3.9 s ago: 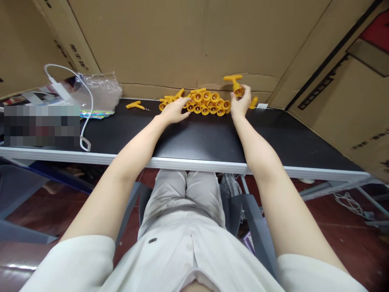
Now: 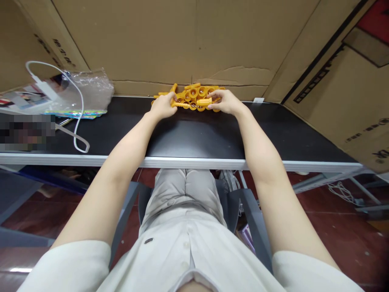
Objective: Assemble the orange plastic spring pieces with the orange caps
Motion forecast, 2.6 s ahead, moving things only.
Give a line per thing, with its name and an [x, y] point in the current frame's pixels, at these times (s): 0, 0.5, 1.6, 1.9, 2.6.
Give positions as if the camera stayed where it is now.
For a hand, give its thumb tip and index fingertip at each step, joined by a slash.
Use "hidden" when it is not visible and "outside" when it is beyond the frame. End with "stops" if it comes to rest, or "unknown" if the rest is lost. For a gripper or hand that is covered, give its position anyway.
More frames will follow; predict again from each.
orange plastic cap: [205, 102] [201, 101] [200, 99] [198, 99] [198, 97]
right hand: [204, 110]/[206, 100] [199, 110]/[203, 99] [198, 86]/[202, 106] [194, 93]/[205, 102] [194, 84]/[204, 100]

